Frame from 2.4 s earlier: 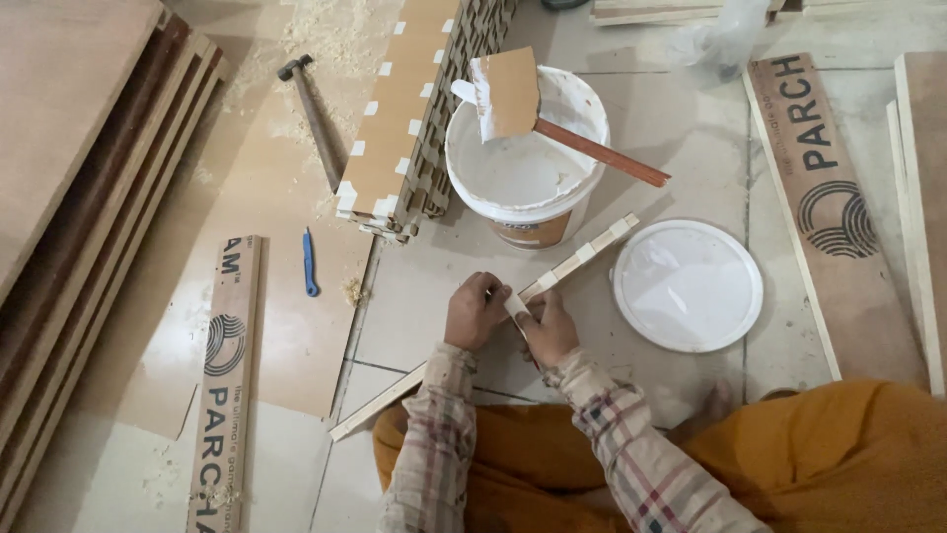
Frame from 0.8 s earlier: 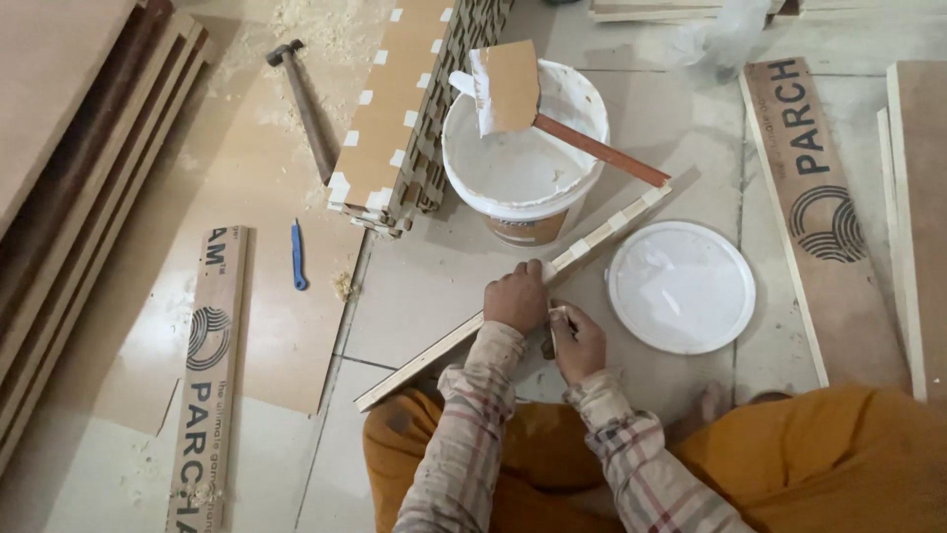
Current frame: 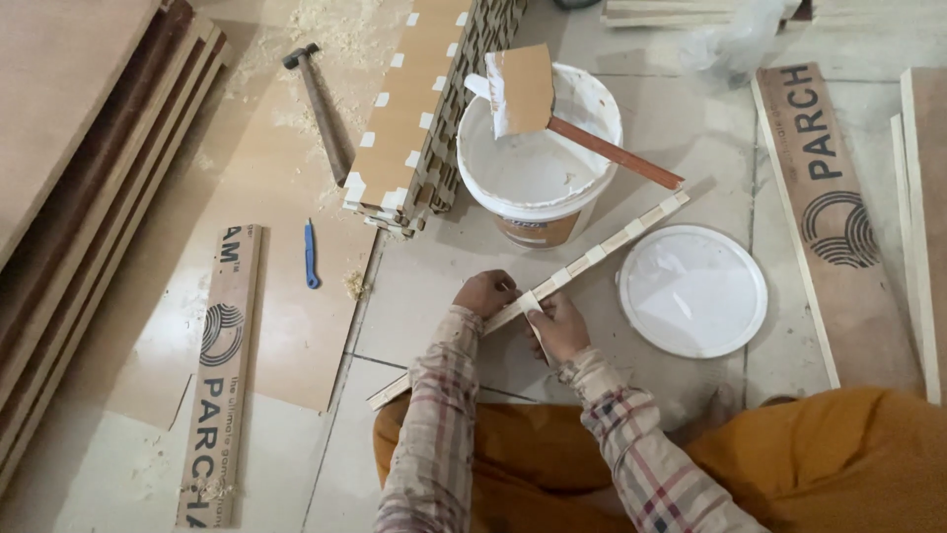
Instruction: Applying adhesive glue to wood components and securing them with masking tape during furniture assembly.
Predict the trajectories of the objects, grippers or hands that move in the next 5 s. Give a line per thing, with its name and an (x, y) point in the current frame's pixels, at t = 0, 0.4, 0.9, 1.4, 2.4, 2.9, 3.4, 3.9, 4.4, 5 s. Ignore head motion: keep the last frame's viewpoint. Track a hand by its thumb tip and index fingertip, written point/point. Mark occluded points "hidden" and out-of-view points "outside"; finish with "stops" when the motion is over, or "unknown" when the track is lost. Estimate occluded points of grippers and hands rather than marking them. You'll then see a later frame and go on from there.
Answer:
long wooden board with taped edges: (528, 301) (535, 290) (549, 273) (546, 282) (574, 260) (582, 257) (597, 265) (596, 261) (597, 256) (597, 245)
masking tape roll with red core: (539, 335) (549, 324) (562, 314) (532, 339) (551, 324) (564, 325) (557, 334) (535, 334) (538, 345) (540, 334)
left hand: (517, 290)/(511, 290) (531, 305)/(534, 280) (550, 287)/(538, 279) (528, 322)/(517, 309) (538, 300)/(539, 277) (554, 294)/(539, 288) (544, 316)/(523, 289) (519, 303)/(511, 300) (517, 329)/(523, 304) (532, 304)/(514, 300)
right hand: (531, 309)/(538, 308) (542, 302)/(544, 299) (554, 300)/(549, 303) (524, 339)/(513, 312) (548, 297)/(551, 296) (556, 300)/(554, 302) (553, 331)/(552, 310) (528, 326)/(539, 321) (532, 317)/(533, 315) (532, 315)/(532, 315)

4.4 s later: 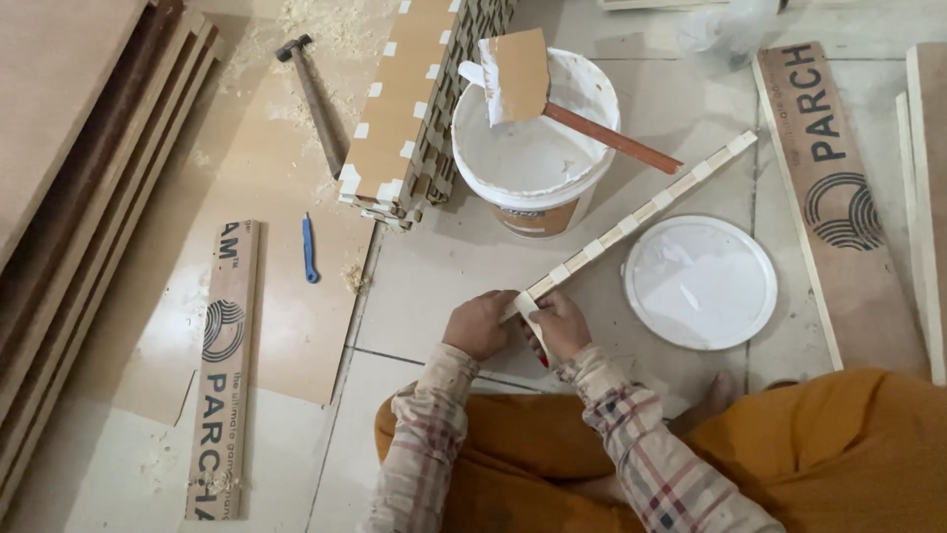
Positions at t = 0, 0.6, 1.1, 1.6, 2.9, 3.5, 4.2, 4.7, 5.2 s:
long wooden board with taped edges: (596, 249) (596, 237) (613, 240) (602, 251) (601, 235) (605, 250) (613, 234) (612, 236) (624, 243)
masking tape roll with red core: (537, 339) (539, 328) (536, 336) (483, 357) (490, 365) (504, 384) (508, 379) (512, 391) (551, 363)
left hand: (515, 324)/(522, 298) (531, 298)/(512, 295) (516, 307)/(493, 283) (462, 323)/(456, 322) (463, 311)/(458, 315) (477, 322)/(470, 322) (489, 357)/(494, 332) (500, 346)/(492, 335) (514, 354)/(496, 344)
right hand: (531, 311)/(532, 309) (531, 309)/(531, 309) (529, 342)/(534, 305) (476, 350)/(481, 323) (482, 336)/(486, 328) (495, 348)/(496, 356) (501, 344)/(502, 343) (502, 346)/(498, 350) (544, 350)/(538, 340)

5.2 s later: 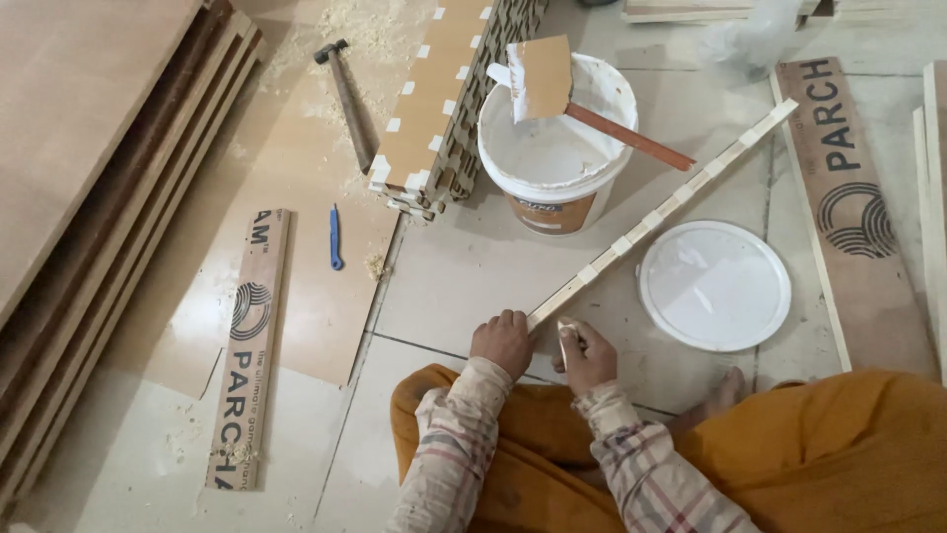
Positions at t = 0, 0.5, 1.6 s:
long wooden board with taped edges: (644, 230) (662, 215) (657, 206)
masking tape roll with red core: (570, 343) (565, 321) (556, 339)
left hand: (534, 333)/(517, 324) (550, 293)/(546, 292) (557, 305)/(550, 290)
right hand: (563, 330)/(557, 321) (564, 321)/(571, 297) (554, 297)/(553, 298)

